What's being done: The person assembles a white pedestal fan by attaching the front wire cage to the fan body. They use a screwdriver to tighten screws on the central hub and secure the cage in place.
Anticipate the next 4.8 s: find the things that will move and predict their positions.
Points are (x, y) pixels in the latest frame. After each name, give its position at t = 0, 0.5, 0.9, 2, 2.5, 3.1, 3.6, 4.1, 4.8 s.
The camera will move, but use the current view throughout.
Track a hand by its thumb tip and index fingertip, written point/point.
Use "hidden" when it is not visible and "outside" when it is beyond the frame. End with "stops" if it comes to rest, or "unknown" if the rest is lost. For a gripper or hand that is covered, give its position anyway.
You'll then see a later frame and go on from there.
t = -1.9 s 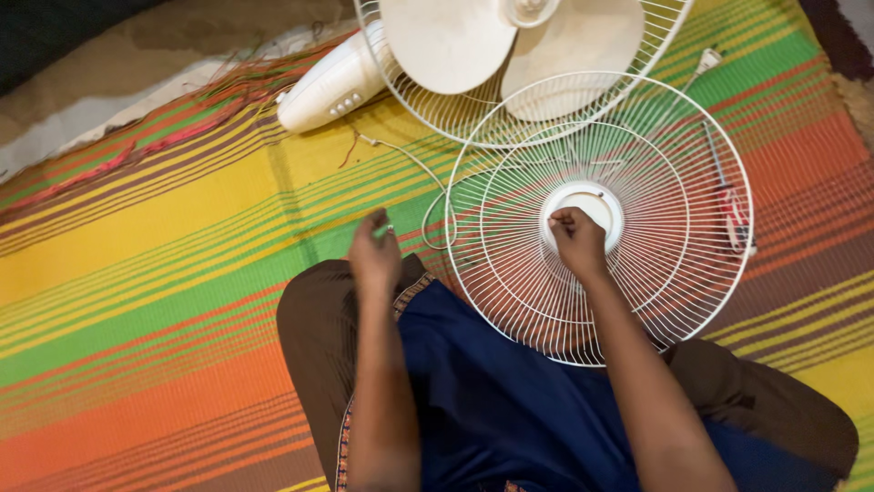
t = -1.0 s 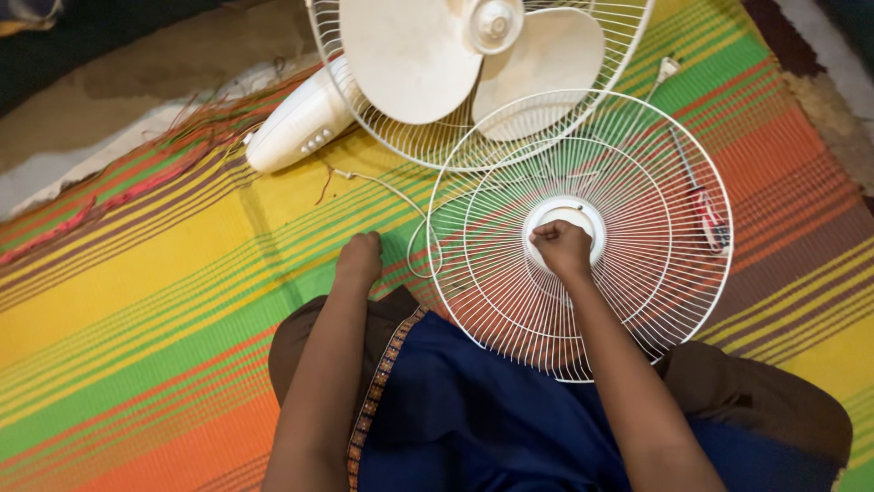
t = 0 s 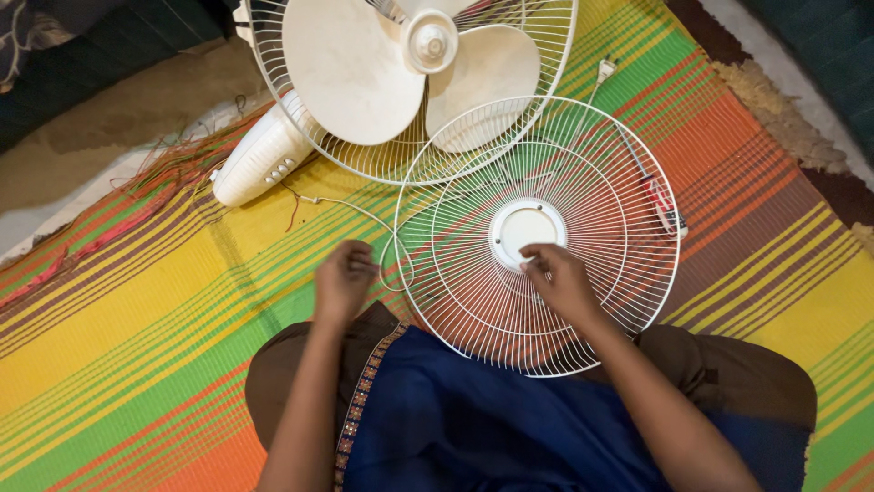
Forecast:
small dark screw: (374, 267) (514, 306) (553, 265) stops
left hand: (371, 269)/(369, 253) (512, 313)/(510, 291) (526, 302)/(533, 277) (536, 274)/(536, 263) (536, 273)/(535, 264) (540, 276)/(535, 264) (536, 274)/(530, 259) (495, 246)/(492, 243) (494, 243)/(490, 238)
right hand: (521, 266)/(521, 253) (527, 312)/(523, 302) (554, 267)/(557, 259) (556, 259)/(558, 252) (554, 261)/(552, 255) stops

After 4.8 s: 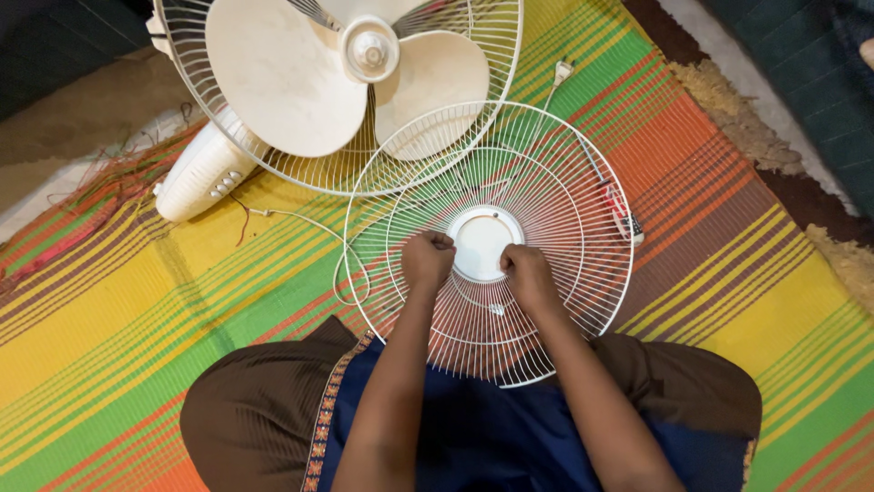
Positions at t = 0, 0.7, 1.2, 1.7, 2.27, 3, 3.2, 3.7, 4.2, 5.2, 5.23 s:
screwdriver with stars-and-stripes handle: (612, 197) (612, 197) (612, 197) (610, 198) (711, 193) (551, 274) (532, 272) (522, 268) (520, 265) (506, 253) (507, 254)
left hand: (452, 251)/(448, 246) (449, 249)/(451, 242) (486, 236)/(488, 214) (490, 263)/(490, 215) (436, 281)/(427, 248) (448, 322)/(440, 280) stops
right hand: (508, 265)/(504, 264) (545, 247)/(544, 239) (681, 219)/(685, 214) (616, 223)/(623, 206) (714, 204)/(752, 192) (569, 275)/(594, 249) (548, 271)/(572, 244) (541, 268)/(560, 240) (537, 267)/(556, 239) (501, 247)/(522, 221) (501, 247)/(525, 221)

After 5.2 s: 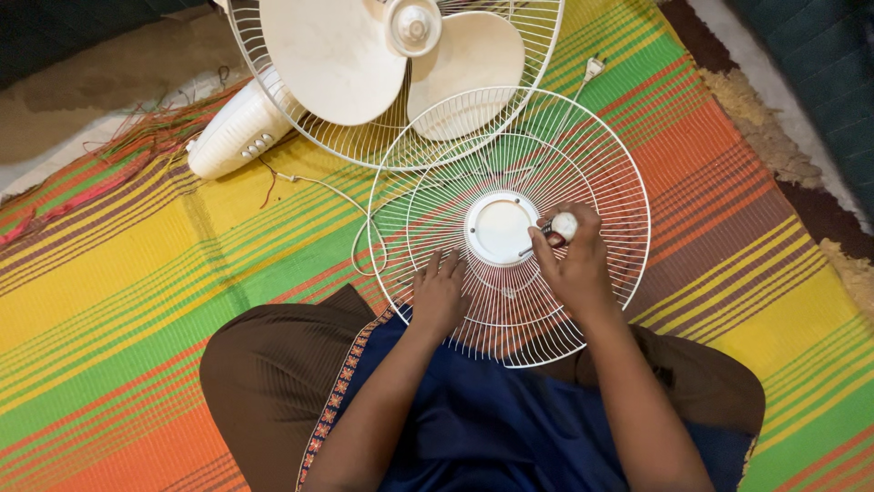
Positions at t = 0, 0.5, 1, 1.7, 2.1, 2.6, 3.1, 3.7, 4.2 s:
screwdriver with stars-and-stripes handle: (549, 238) (552, 242) (563, 245) (559, 250) (559, 253) (547, 254) (535, 251) (523, 256) (534, 256)
small dark screw: (520, 254) hidden hidden hidden (522, 256) (513, 261) (504, 258) stops
left hand: (465, 299)/(462, 261) (520, 267)/(518, 237) (581, 254)/(573, 219) (538, 270)/(534, 234) (452, 309)/(448, 280) (428, 268)/(424, 247) (448, 286)/(446, 264) (451, 294)/(443, 262) (452, 295)/(444, 265)
right hand: (538, 231)/(566, 208) (535, 236)/(575, 218) (566, 254)/(589, 223) (546, 257)/(571, 216) (563, 264)/(566, 219) (534, 259)/(559, 234) (534, 255)/(555, 242) (521, 262)/(542, 247) (561, 266)/(547, 236)

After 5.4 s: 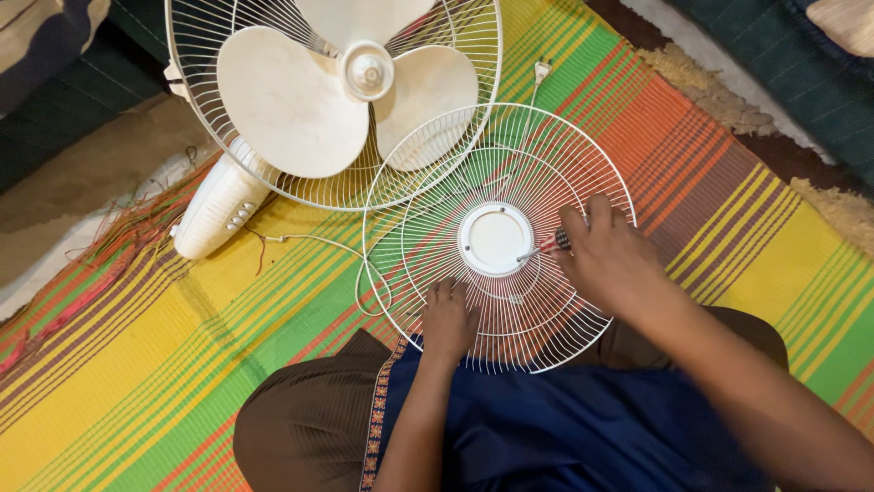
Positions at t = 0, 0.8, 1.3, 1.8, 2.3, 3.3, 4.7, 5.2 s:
screwdriver with stars-and-stripes handle: (553, 245) (543, 243) (539, 241) (545, 244) (522, 245) (491, 246) (492, 254) (488, 255)
small dark screw: (519, 260) (518, 258) (516, 254) (512, 257) (501, 265) stops
left hand: (477, 312)/(462, 284) (477, 310)/(464, 283) (479, 310)/(463, 282) (475, 310)/(461, 282) (478, 309)/(463, 281) (479, 306)/(463, 280) (481, 285)/(461, 252) (474, 288)/(461, 249)
right hand: (564, 253)/(571, 219) (538, 256)/(543, 217) (571, 247)/(545, 220) (567, 246)/(557, 219) (551, 260)/(541, 222) (514, 261)/(502, 228) (523, 268)/(502, 239) (533, 277)/(489, 257)

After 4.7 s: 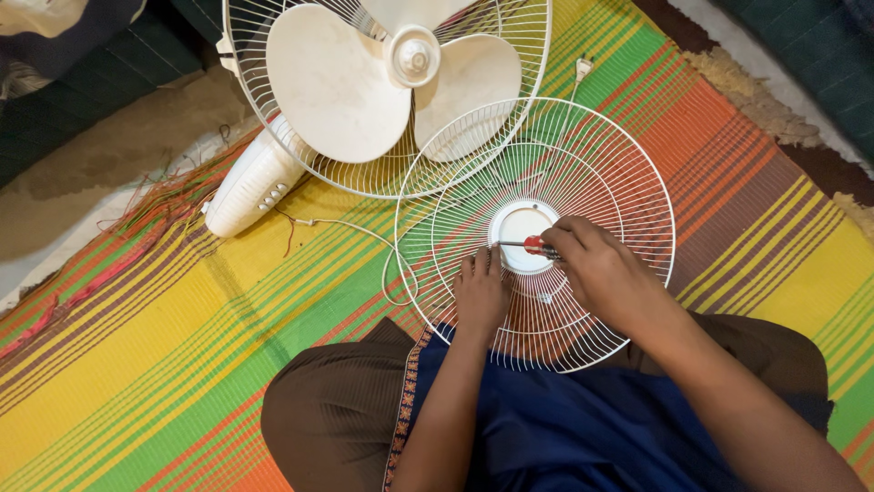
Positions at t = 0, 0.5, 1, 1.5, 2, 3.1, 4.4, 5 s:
screwdriver with stars-and-stripes handle: (537, 246) (531, 247) (533, 247) (532, 245) (525, 243) (523, 234) (585, 217) (580, 220)
small dark screw: (497, 243) (497, 242) (497, 243) (496, 243) hidden (496, 242) (514, 234) (515, 240)
left hand: (510, 281)/(493, 245) (503, 283)/(493, 243) (503, 286)/(490, 244) (504, 284)/(488, 244) (528, 267)/(511, 233) (412, 253)/(365, 251) (413, 253)/(449, 231) (427, 235)/(474, 226)
right hand: (567, 263)/(549, 231) (576, 272)/(533, 249) (578, 268)/(532, 249) (541, 262)/(541, 231) (528, 251)/(554, 231) (516, 223)/(552, 218) (604, 204)/(650, 190) (601, 231)/(621, 187)

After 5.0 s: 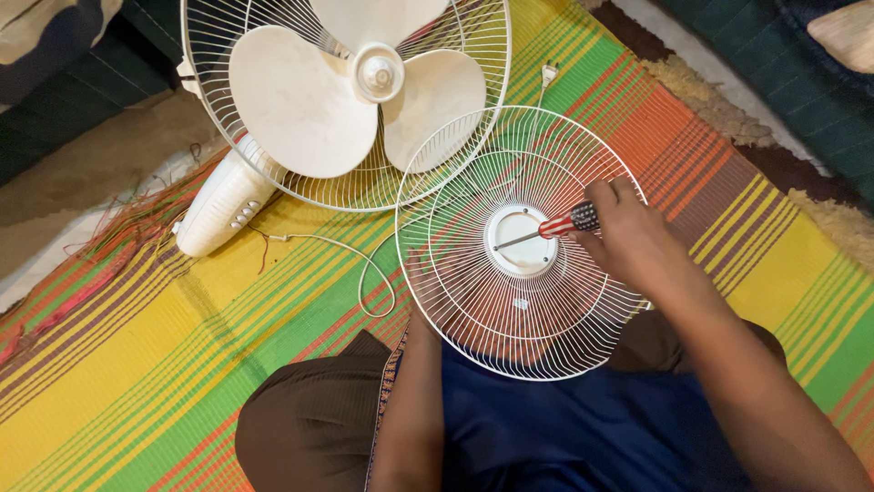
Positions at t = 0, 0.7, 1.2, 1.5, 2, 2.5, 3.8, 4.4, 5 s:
white wire front fan cage: (524, 242) (527, 238) (544, 228) (551, 227) (544, 230) (532, 233) (499, 235) (515, 227) (515, 227)
screwdriver with stars-and-stripes handle: (556, 227) (577, 219) (637, 220) (655, 227) (646, 231) (622, 244) (498, 233) (499, 230) (489, 204)
small dark screw: (496, 247) (502, 245) (522, 242) (532, 240) (523, 244) (513, 251) (473, 253) hidden hidden
left hand: (409, 246)/(455, 235) (433, 267)/(480, 253) (456, 279)/(497, 260) (470, 286)/(509, 262) (457, 285)/(502, 263) (438, 281)/(476, 256) (377, 273)/(381, 270) (528, 233)/(496, 222) (479, 196)/(484, 172)
right hand: (577, 238)/(593, 194) (601, 216)/(620, 182) (680, 236)/(725, 190) (712, 229)/(750, 219) (703, 248)/(747, 227) (660, 267)/(704, 208) (488, 238)/(519, 215) (495, 244)/(511, 213) (632, 212)/(653, 192)

